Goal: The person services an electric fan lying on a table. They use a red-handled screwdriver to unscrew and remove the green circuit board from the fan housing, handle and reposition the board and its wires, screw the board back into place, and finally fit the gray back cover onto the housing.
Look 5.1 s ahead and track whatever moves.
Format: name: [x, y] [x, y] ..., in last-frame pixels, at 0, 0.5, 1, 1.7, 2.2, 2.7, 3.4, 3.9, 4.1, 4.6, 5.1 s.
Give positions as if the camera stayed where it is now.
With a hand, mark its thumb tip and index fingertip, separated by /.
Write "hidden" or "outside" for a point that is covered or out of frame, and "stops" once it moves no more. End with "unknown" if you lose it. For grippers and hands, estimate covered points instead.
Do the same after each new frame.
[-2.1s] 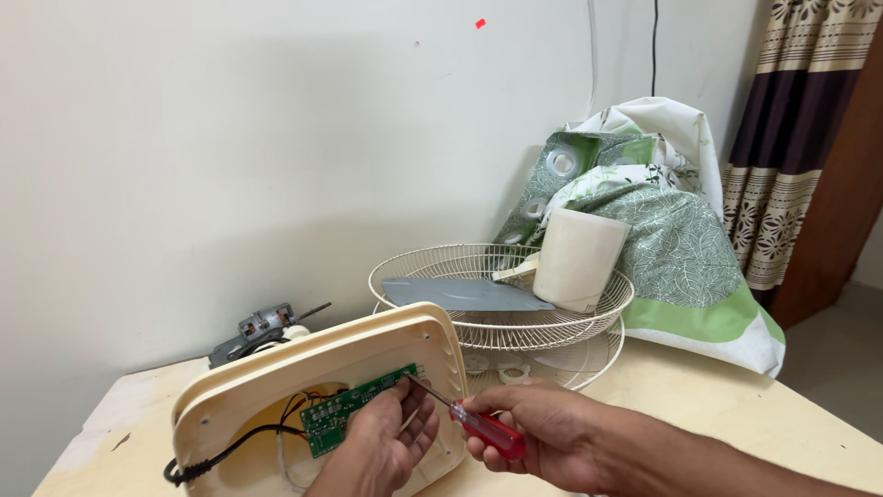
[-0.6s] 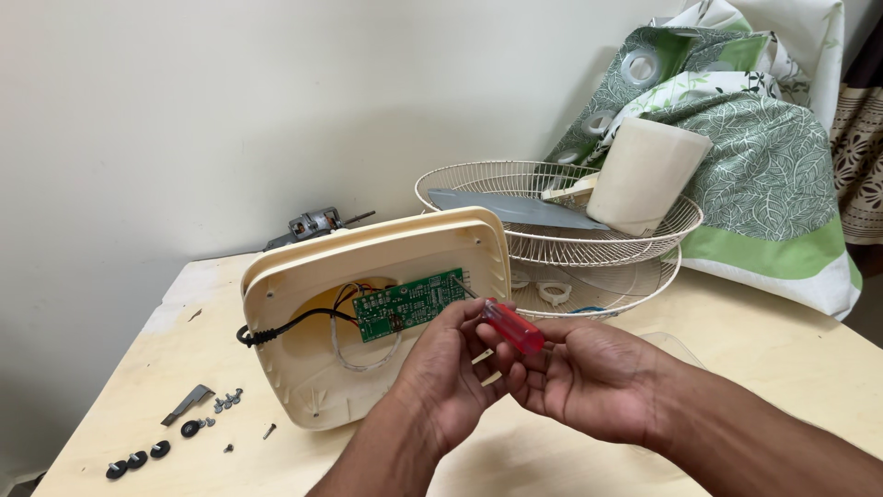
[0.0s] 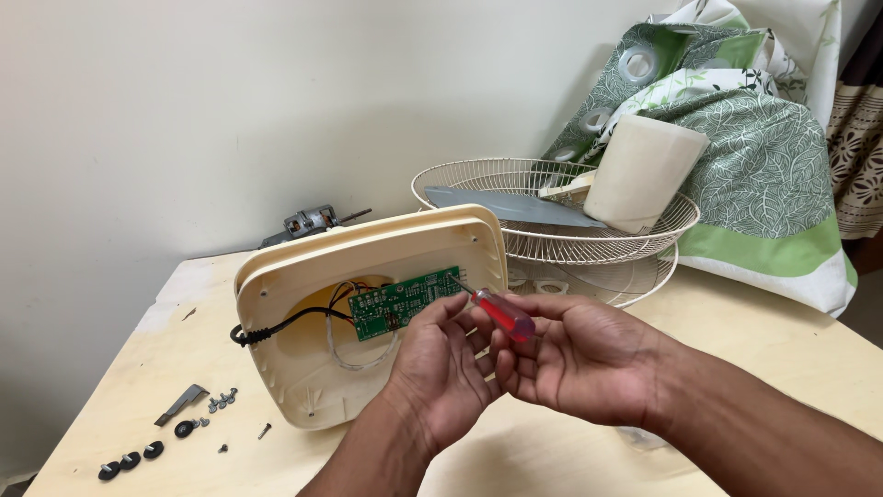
red-handled screwdriver: [495, 308] [488, 318] [488, 317] [473, 322] [483, 315] [492, 325] [503, 331] [501, 330] [501, 330] [489, 321] [496, 368]
left hand: [461, 293]/[491, 305] [465, 287]/[481, 319] [461, 293]/[494, 297] [440, 277]/[487, 309] [469, 279]/[479, 308] [457, 301]/[505, 308] [484, 296]/[500, 323] [478, 308]/[501, 317] [467, 308]/[472, 322] [385, 308]/[352, 212] [381, 296]/[355, 209]
right hand: [507, 296]/[479, 313] [499, 297]/[486, 324] [512, 311]/[490, 328] [496, 321]/[474, 324] [507, 299]/[484, 331] [514, 320]/[488, 334] [515, 317]/[500, 337] [515, 326]/[504, 334] [506, 316]/[495, 339] [496, 303]/[482, 320] [496, 337]/[479, 366]

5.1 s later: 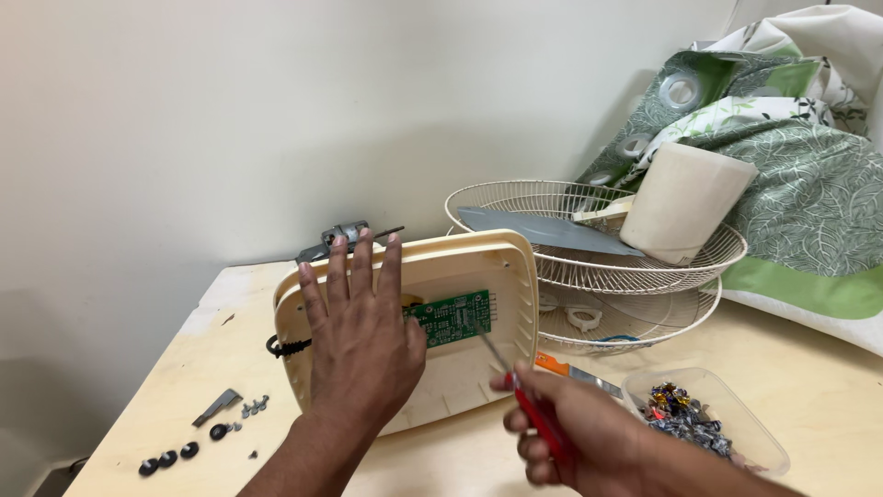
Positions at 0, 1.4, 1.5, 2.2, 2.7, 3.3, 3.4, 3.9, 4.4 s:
red-handled screwdriver: [524, 400] [462, 452] [464, 453] [464, 454] [463, 454] [465, 457] [466, 456] [449, 452] [454, 449]
left hand: [411, 319]/[390, 231] [267, 462]/[261, 458] [266, 462]/[259, 458] [250, 462]/[244, 482] [242, 493]/outside [232, 490]/outside [239, 481]/outside [232, 472]/outside [251, 488]/[264, 486]
right hand: [525, 368]/[506, 397] outside/[491, 468] outside/[491, 470] [473, 496]/[489, 469] outside/[487, 473] outside/[485, 475] [472, 494]/[487, 473] [454, 447]/[488, 473] [457, 447]/[479, 472]

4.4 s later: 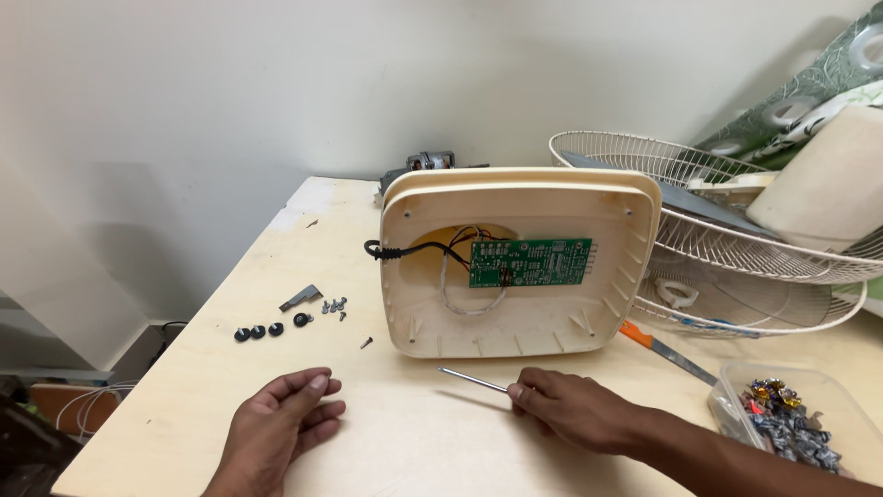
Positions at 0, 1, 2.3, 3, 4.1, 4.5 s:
red-handled screwdriver: [508, 391] [548, 284] [551, 363] [545, 360] [533, 371] [548, 380]
left hand: [318, 378]/[327, 379] [383, 249]/[404, 254] [496, 299]/[506, 309] [503, 295]/[510, 303] [523, 386]/[564, 403] [556, 397]/[565, 415]
right hand: [512, 389]/[528, 417] [569, 314]/[530, 278] [559, 370]/[561, 363] [552, 351]/[549, 351] [546, 353]/[532, 353] [575, 365]/[549, 388]

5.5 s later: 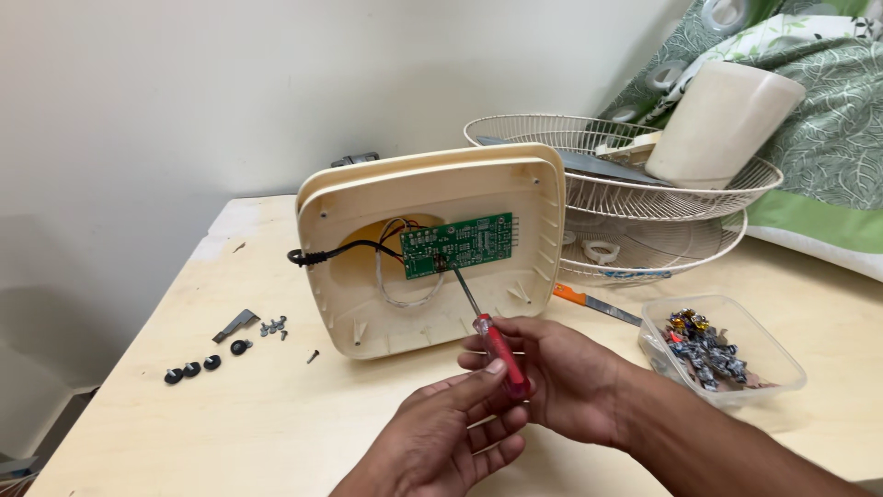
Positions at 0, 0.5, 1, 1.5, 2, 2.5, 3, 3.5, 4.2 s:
left hand: [495, 362]/[511, 377] [482, 338]/[512, 369] [484, 361]/[505, 366] [480, 337]/[501, 357] [494, 357]/[503, 367] [484, 358]/[510, 361] [505, 355]/[504, 372] [499, 360]/[507, 382] [495, 366]/[497, 395]
right hand: [498, 319]/[475, 343] [489, 316]/[483, 338] [497, 310]/[482, 341] [486, 315]/[472, 335] [491, 316]/[492, 349] [485, 312]/[468, 343] [478, 312]/[480, 346] [488, 313]/[475, 335] [486, 311]/[474, 335]

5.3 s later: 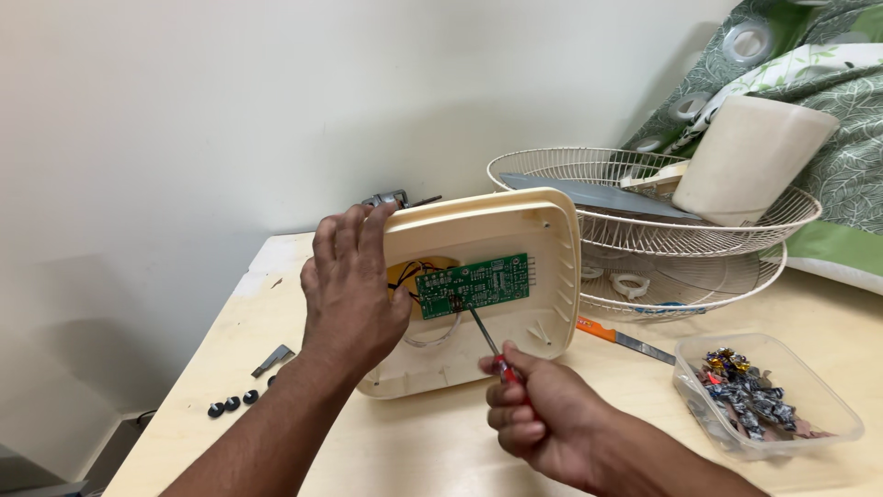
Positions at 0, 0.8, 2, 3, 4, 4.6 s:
red-handled screwdriver: [502, 364] [501, 360] [505, 331] [543, 328] [568, 311] [566, 309]
left hand: [397, 296]/[389, 203] [397, 302]/[389, 204] [409, 295]/[392, 200] stops
right hand: [508, 347]/[487, 372] [501, 330]/[480, 360] [500, 306]/[476, 332] [545, 299]/[520, 327] [569, 280]/[544, 314] [570, 279]/[547, 312]

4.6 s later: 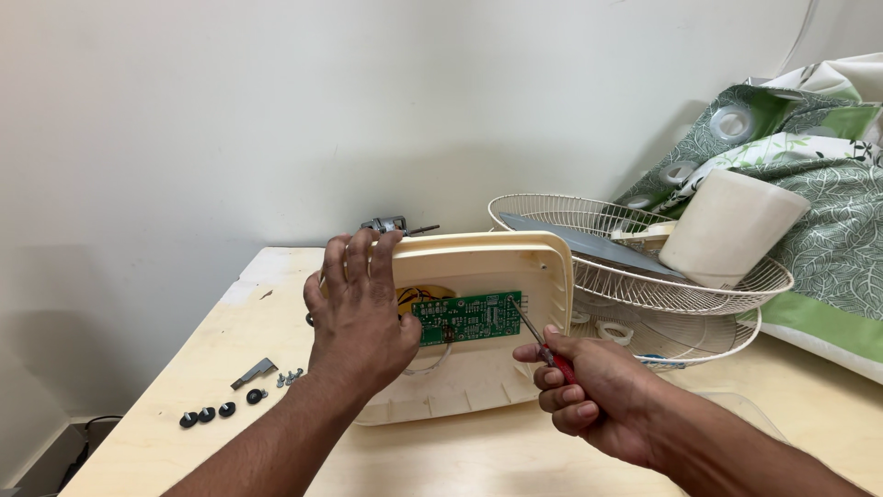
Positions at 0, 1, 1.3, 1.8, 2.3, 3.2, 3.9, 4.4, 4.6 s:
red-handled screwdriver: [549, 356] [530, 342] [552, 363] [551, 397] [548, 398] [551, 394] [536, 391] [568, 392] [600, 366]
left hand: [402, 321]/[395, 230] [400, 329]/[387, 241] [400, 326]/[388, 235] [401, 327]/[390, 234] [401, 326]/[391, 233] [398, 328]/[390, 234] [399, 330]/[384, 243] [408, 317]/[391, 230] [405, 297]/[388, 230]
right hand: [555, 327]/[530, 357] [540, 338]/[539, 341] [559, 339]/[538, 360] [550, 375]/[534, 405] [545, 371]/[530, 402] [552, 371]/[526, 393] [544, 379]/[522, 373] [559, 359]/[553, 390] [570, 332]/[585, 366]

